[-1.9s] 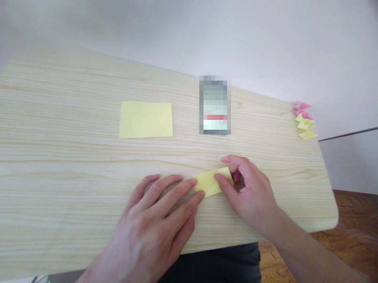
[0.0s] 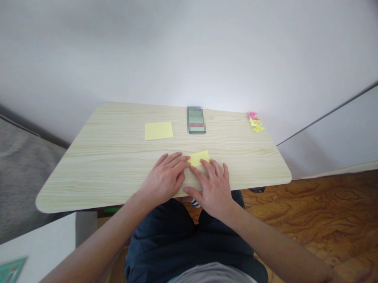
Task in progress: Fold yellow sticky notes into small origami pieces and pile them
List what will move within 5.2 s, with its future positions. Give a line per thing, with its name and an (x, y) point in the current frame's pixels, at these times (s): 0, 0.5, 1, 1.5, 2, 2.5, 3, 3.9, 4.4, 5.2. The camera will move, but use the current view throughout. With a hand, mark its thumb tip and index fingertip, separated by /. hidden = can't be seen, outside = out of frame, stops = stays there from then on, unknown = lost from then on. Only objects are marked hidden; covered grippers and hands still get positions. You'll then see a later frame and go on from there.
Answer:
folded yellow sticky note: (196, 160) (195, 160) (195, 160) (196, 159) (196, 159) (196, 162) (200, 161) (190, 133) (192, 139) (190, 137)
left hand: (182, 172)/(192, 166) (182, 172)/(192, 167) (182, 172)/(191, 168) (185, 174)/(193, 168) (185, 174)/(193, 169) (189, 172)/(195, 161) (196, 170)/(198, 170) (191, 128)/(191, 130) (188, 130)/(188, 131) (191, 133)/(191, 134)
right hand: (187, 190)/(193, 167) (190, 188)/(199, 165) (195, 185)/(203, 164) (196, 184)/(204, 164) (197, 185)/(202, 165) (199, 183)/(203, 167) (202, 173)/(201, 166) (199, 135)/(197, 134) (197, 140)/(194, 136) (198, 138)/(198, 137)

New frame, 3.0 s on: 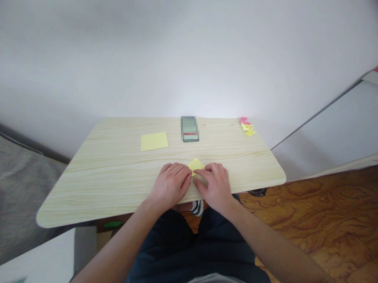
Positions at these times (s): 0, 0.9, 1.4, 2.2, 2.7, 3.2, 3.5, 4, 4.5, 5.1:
folded yellow sticky note: (194, 167) (181, 142) (184, 147) (183, 146) (185, 147) (185, 147) (186, 148) (185, 149) (185, 146) (186, 146)
left hand: (190, 176)/(192, 177) (183, 137)/(183, 139) (181, 139)/(181, 140) (183, 141)/(184, 143) (185, 145)/(186, 145) (186, 144)/(185, 145) (186, 145)/(185, 147) (186, 144)/(185, 145) (184, 141)/(182, 142) (185, 140)/(181, 143)
right hand: (196, 179)/(195, 173) (190, 143)/(188, 142) (189, 148)/(186, 144) (191, 146)/(190, 145) (192, 144)/(193, 143) (192, 144)/(192, 142) (191, 144)/(190, 143) (189, 145)/(188, 145) (191, 143)/(191, 143) (189, 143)/(190, 147)

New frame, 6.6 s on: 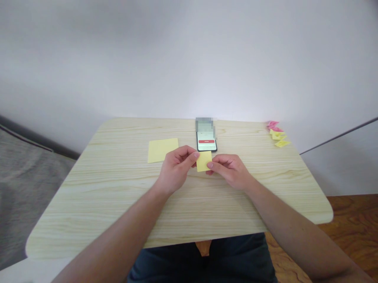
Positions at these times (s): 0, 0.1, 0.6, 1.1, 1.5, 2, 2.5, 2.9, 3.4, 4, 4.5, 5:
folded yellow sticky note: (204, 161) (205, 163) (205, 168) (206, 157) (207, 157) (209, 162) (205, 156) (205, 156) (205, 156) (209, 169) (212, 196) (213, 196)
left hand: (200, 153)/(199, 161) (202, 156)/(200, 162) (205, 159)/(203, 165) (203, 155)/(198, 168) (204, 156)/(198, 169) (206, 160)/(197, 172) (205, 159)/(204, 157) (203, 159)/(201, 156) (203, 162)/(201, 154) (201, 175)/(207, 176) (203, 209)/(208, 209) (206, 204)/(208, 204)
right hand: (208, 165)/(208, 171) (210, 163)/(208, 165) (213, 160)/(213, 168) (210, 162)/(212, 170) (209, 164)/(211, 171) (215, 156)/(215, 166) (216, 153)/(212, 162) (216, 155)/(212, 157) (214, 156)/(212, 155) (215, 168)/(213, 154) (223, 199)/(219, 197) (221, 209)/(218, 208)

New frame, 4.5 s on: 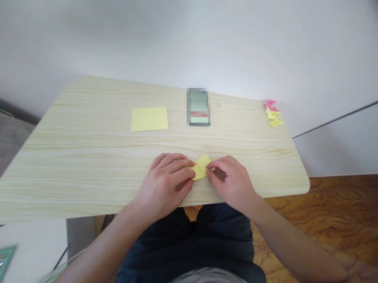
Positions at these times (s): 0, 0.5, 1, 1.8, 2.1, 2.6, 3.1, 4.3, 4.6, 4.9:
left hand: (190, 179)/(195, 180) (194, 175)/(196, 175) (195, 171)/(193, 173) (195, 170)/(190, 170) (195, 169)/(190, 170) (195, 169)/(193, 165) (188, 167)/(193, 169) (185, 168)/(192, 166) stops
right hand: (211, 171)/(207, 170) (208, 180)/(205, 179) (206, 178)/(204, 175) (205, 176)/(204, 177) (205, 177)/(203, 176) (206, 178)/(201, 174) (206, 178)/(200, 173) (192, 205)/(195, 174) (191, 208)/(193, 173) (194, 203)/(195, 171)

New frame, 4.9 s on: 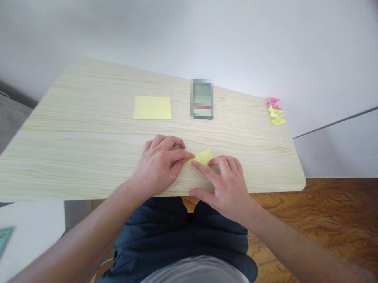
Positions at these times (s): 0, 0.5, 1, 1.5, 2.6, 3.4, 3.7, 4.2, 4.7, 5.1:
folded yellow sticky note: (201, 158) (200, 156) (201, 149) (199, 148) stops
left hand: (186, 158)/(193, 157) (185, 148)/(194, 149) (192, 149)/(194, 150) (193, 149)/(194, 149) (192, 150)/(193, 150) (195, 152)/(193, 151) (196, 152)/(194, 151) (194, 150)/(193, 151) stops
right hand: (194, 192)/(196, 163) (208, 167)/(200, 156) (204, 161)/(200, 151) (208, 156)/(202, 156) (203, 147)/(202, 148) (201, 147)/(203, 147) (201, 147)/(203, 147) (201, 147)/(204, 148) (201, 147)/(202, 145) (203, 150)/(201, 144)

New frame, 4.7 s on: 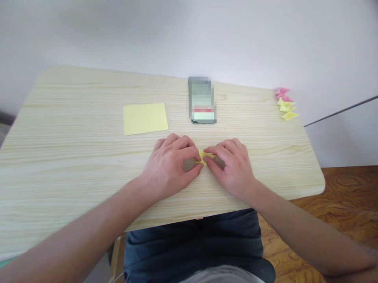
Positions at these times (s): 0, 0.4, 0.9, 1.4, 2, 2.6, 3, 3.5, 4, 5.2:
folded yellow sticky note: (203, 158) (203, 158) (203, 158) (203, 159) (203, 158) (204, 158) (205, 159) (205, 159) (204, 161) (202, 122)
left hand: (199, 164)/(198, 163) (198, 163)/(198, 163) (196, 163)/(201, 158) (194, 160)/(200, 158) (194, 160)/(200, 158) (194, 161)/(200, 159) (198, 160)/(201, 157) (200, 161)/(201, 159) (197, 165)/(201, 159) (201, 127)/(201, 125)
right hand: (207, 158)/(207, 155) (209, 162)/(206, 155) (205, 167)/(207, 162) (202, 172)/(207, 160) (204, 168)/(208, 160) (205, 178)/(206, 160) (201, 186)/(206, 161) (195, 200)/(205, 165) (210, 175)/(206, 166) (204, 124)/(205, 127)

